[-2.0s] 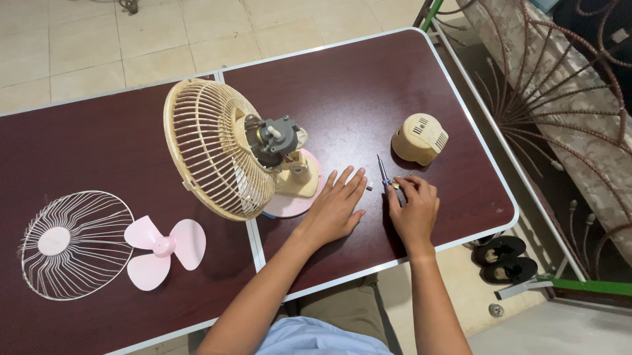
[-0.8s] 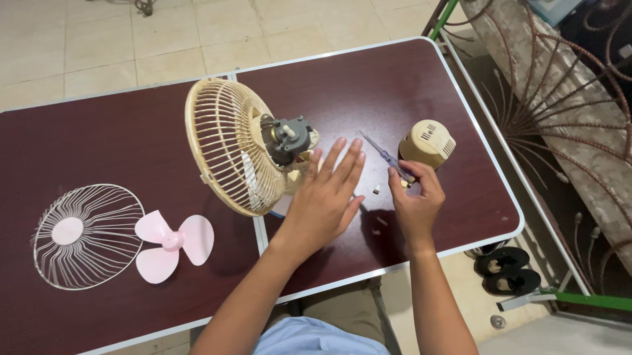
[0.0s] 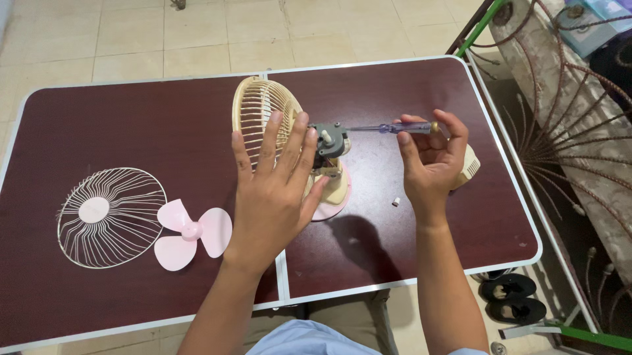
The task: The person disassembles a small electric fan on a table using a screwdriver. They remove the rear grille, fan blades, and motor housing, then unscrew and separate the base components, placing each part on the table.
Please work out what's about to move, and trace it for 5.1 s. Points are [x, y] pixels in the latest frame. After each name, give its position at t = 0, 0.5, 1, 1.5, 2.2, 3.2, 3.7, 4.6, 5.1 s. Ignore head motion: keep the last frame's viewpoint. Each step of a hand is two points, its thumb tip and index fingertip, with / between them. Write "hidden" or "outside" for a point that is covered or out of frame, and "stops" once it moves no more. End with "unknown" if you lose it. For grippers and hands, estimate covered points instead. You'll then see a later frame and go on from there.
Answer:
blue-handled screwdriver: [395, 128] [389, 93] [363, 87] [356, 83] [351, 78] [321, 81] [325, 87] [324, 86] [321, 80]
left hand: [328, 179]/[313, 132] [322, 181]/[311, 149] [320, 181]/[311, 149] [318, 180]/[309, 149] [320, 180]/[309, 151] [307, 175]/[295, 128] [301, 176]/[298, 133] stops
right hand: [403, 135]/[433, 114] [399, 93]/[430, 60] [366, 86]/[390, 45] [357, 82]/[378, 38] [349, 78]/[367, 35] [315, 80]/[315, 36] [309, 88]/[322, 63] [313, 85]/[315, 52] [310, 76]/[312, 53]

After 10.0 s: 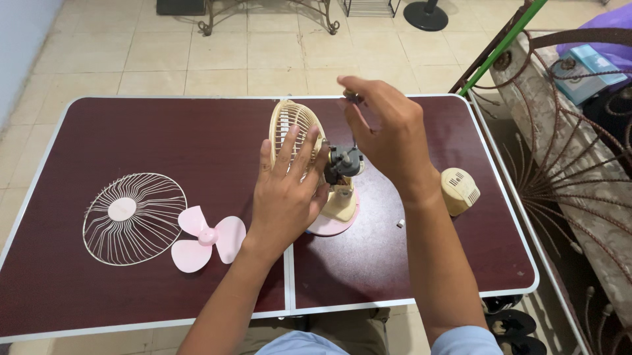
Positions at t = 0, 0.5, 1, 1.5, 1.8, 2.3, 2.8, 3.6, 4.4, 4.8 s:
blue-handled screwdriver: [353, 101] [350, 103] [349, 105] [348, 105] [345, 103] [349, 101] [351, 104] [362, 109] [399, 117] [430, 136]
left hand: [322, 183]/[326, 148] [321, 185]/[325, 148] [325, 184]/[326, 146] [322, 185]/[325, 146] [320, 186]/[325, 145] [322, 184]/[326, 146] [323, 185]/[327, 146] [349, 190]/[347, 148] [372, 183]/[363, 142] [404, 205]/[413, 163]
right hand: [344, 102]/[342, 79] [344, 105]/[346, 86] [332, 103]/[344, 88] [331, 104]/[344, 86] [338, 99]/[338, 84] [342, 102]/[342, 80] [342, 101]/[343, 76] [354, 105]/[352, 71] [399, 112]/[416, 96] [434, 157]/[447, 159]

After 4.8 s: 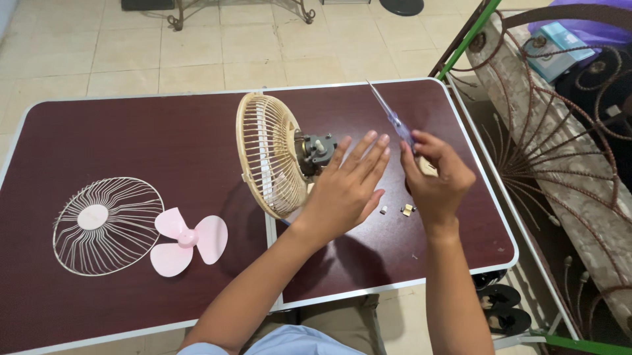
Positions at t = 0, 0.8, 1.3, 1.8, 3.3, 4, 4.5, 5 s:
blue-handled screwdriver: [397, 123] [404, 195] [402, 203] [402, 205] [402, 216] stops
small metal screw: [330, 135] [330, 135] [330, 135] [330, 135] hidden [321, 138] [349, 135] [379, 165]
left hand: [380, 194]/[386, 152] [382, 211]/[389, 182] [382, 215]/[390, 189] [387, 218]/[394, 190] [330, 184]/[320, 144] [325, 183]/[315, 146] [343, 183]/[334, 140] [371, 201]/[372, 161]
right hand: [405, 144]/[418, 146] [404, 206]/[412, 203] [401, 215]/[407, 214] [397, 216]/[406, 220] [334, 144]/[334, 129] [322, 140]/[323, 133] [351, 137]/[351, 128] [382, 165]/[383, 159]

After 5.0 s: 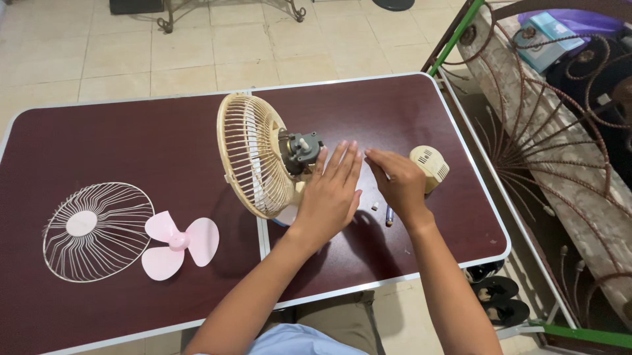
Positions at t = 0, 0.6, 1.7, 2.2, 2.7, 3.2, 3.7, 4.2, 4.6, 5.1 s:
small metal screw: [366, 158] [383, 190] [382, 197] hidden hidden hidden hidden hidden hidden hidden
left hand: [359, 195]/[358, 154] [362, 205]/[366, 172] [370, 213]/[375, 180] [375, 207]/[380, 169] [367, 204]/[368, 161] [339, 195]/[331, 149] [308, 198]/[293, 145] [291, 194]/[277, 142] stops
right hand: [369, 158]/[369, 151] [384, 189]/[385, 182] [384, 198]/[390, 186] [380, 190]/[388, 171] [372, 178]/[382, 157] [349, 167]/[359, 142] [316, 170]/[327, 137] [294, 169]/[307, 132] [290, 165]/[301, 129] [291, 164]/[294, 142]

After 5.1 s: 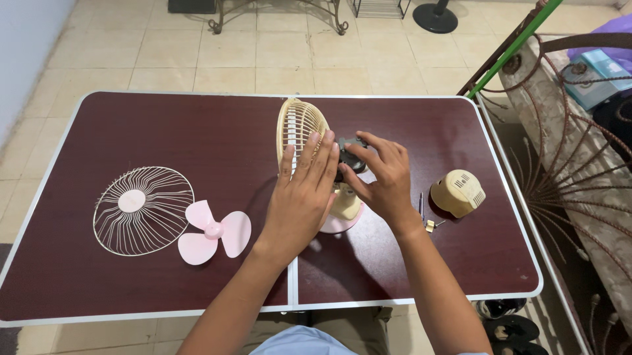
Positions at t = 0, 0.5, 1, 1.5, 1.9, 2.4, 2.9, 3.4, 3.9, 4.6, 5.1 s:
grey plastic gearbox cover: [353, 155] [352, 147] [372, 146] [400, 161] [416, 176] [423, 187] [422, 195] [418, 198] stops
left hand: [336, 194]/[334, 145] [337, 194]/[336, 146] [358, 207]/[356, 158] [384, 223]/[388, 177] [394, 226]/[401, 183] [401, 222]/[410, 183] [398, 221]/[407, 185] [395, 223]/[404, 190] [390, 219]/[400, 191] [390, 212]/[404, 183] [394, 202]/[405, 170]
right hand: [341, 167]/[349, 146] [344, 160]/[356, 131] [359, 164]/[386, 137] [390, 177]/[414, 154] [406, 189]/[429, 169] [411, 200]/[433, 182] [409, 205]/[428, 186] [407, 205]/[424, 187] [406, 206]/[423, 189] [406, 199]/[421, 179] [407, 186]/[420, 165]

